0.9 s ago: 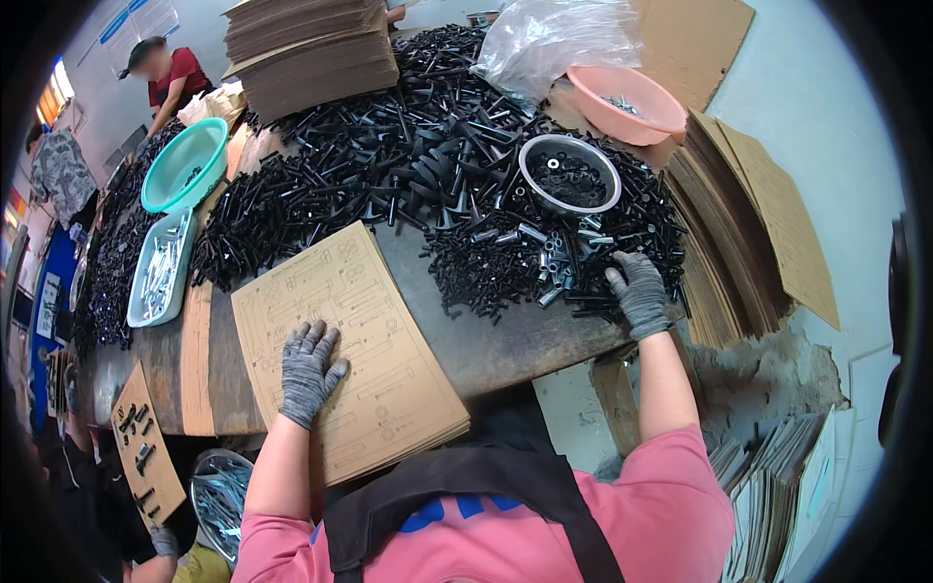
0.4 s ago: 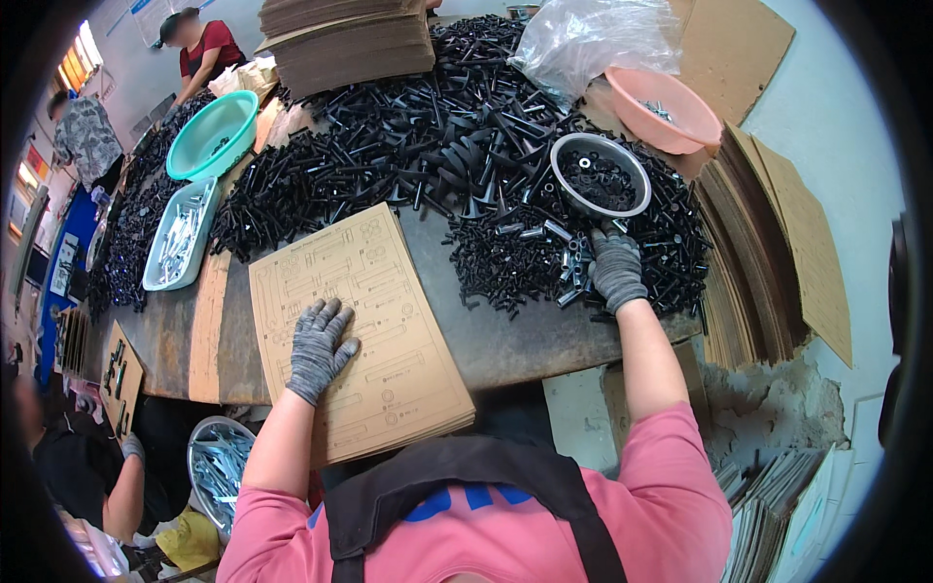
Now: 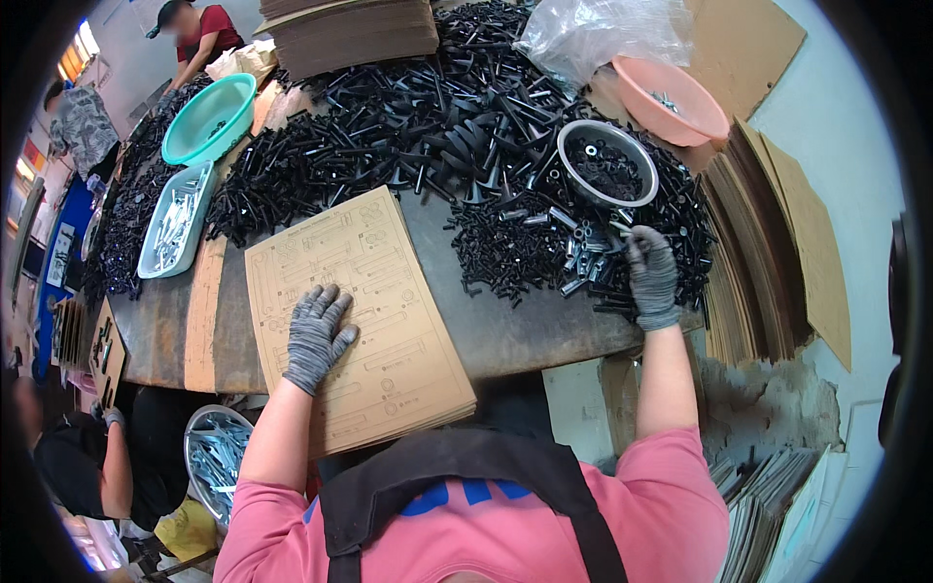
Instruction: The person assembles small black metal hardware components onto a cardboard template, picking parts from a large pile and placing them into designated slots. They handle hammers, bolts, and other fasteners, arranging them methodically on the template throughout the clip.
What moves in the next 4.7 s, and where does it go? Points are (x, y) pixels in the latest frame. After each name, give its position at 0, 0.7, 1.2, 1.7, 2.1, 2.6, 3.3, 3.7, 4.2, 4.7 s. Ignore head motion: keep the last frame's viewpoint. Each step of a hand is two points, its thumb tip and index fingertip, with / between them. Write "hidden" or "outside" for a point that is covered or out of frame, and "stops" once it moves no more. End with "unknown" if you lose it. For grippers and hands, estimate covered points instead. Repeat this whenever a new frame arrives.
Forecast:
pair of black bolts: hidden hidden (407, 275) (393, 249) (392, 255) (390, 256) stops
black hex bolt: hidden hidden hidden hidden hidden (471, 306) (479, 307) (409, 336) (345, 423) (339, 423)
left hand: (354, 330)/(344, 297) (357, 328)/(345, 297) (419, 299)/(412, 261) (386, 263)/(386, 253) (381, 269)/(380, 251) (380, 269)/(383, 247) (385, 284)/(387, 273) (344, 291)/(332, 265) unknown
right hand: (626, 248)/(630, 234) (620, 263)/(626, 246) (419, 266)/(418, 261) (397, 288)/(389, 277) (389, 298)/(381, 278) (460, 314)/(456, 283) (474, 316)/(470, 301) (424, 345)/(412, 335) (374, 423)/(367, 412) (368, 422)/(364, 413)

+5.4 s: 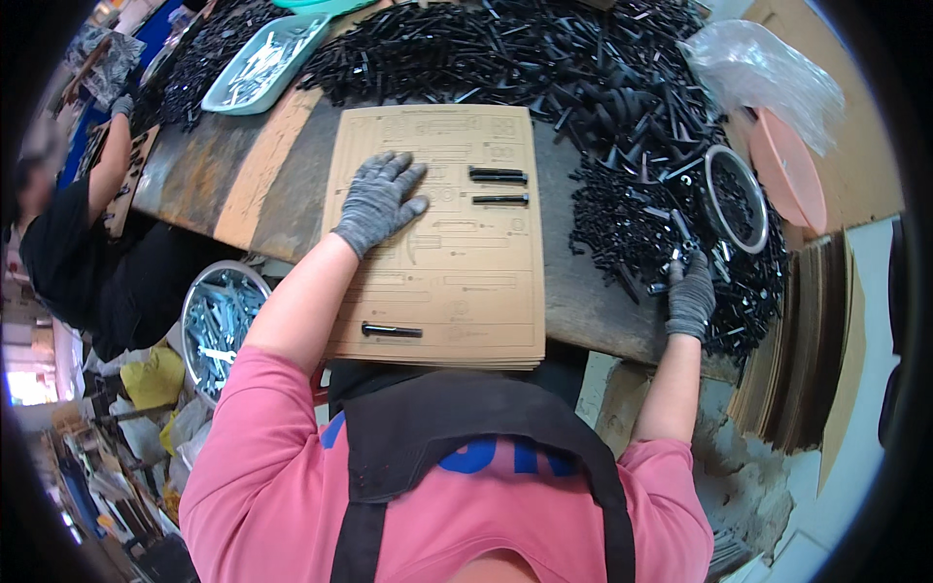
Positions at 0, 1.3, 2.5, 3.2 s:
silver metal sleeve: (676, 258) (451, 224) stops
black hammer-shaped bolt: hidden hidden (450, 202) (378, 191)
black hammer-shaped bolt: hidden hidden (478, 267) (446, 249)
left hand: (421, 202)/(418, 166) (428, 202)/(421, 167) (465, 230)/(491, 235) (397, 220)/(401, 209)
right hand: (674, 264)/(694, 257) (595, 138)/(616, 103) (468, 296)/(459, 282) (498, 258)/(504, 248)

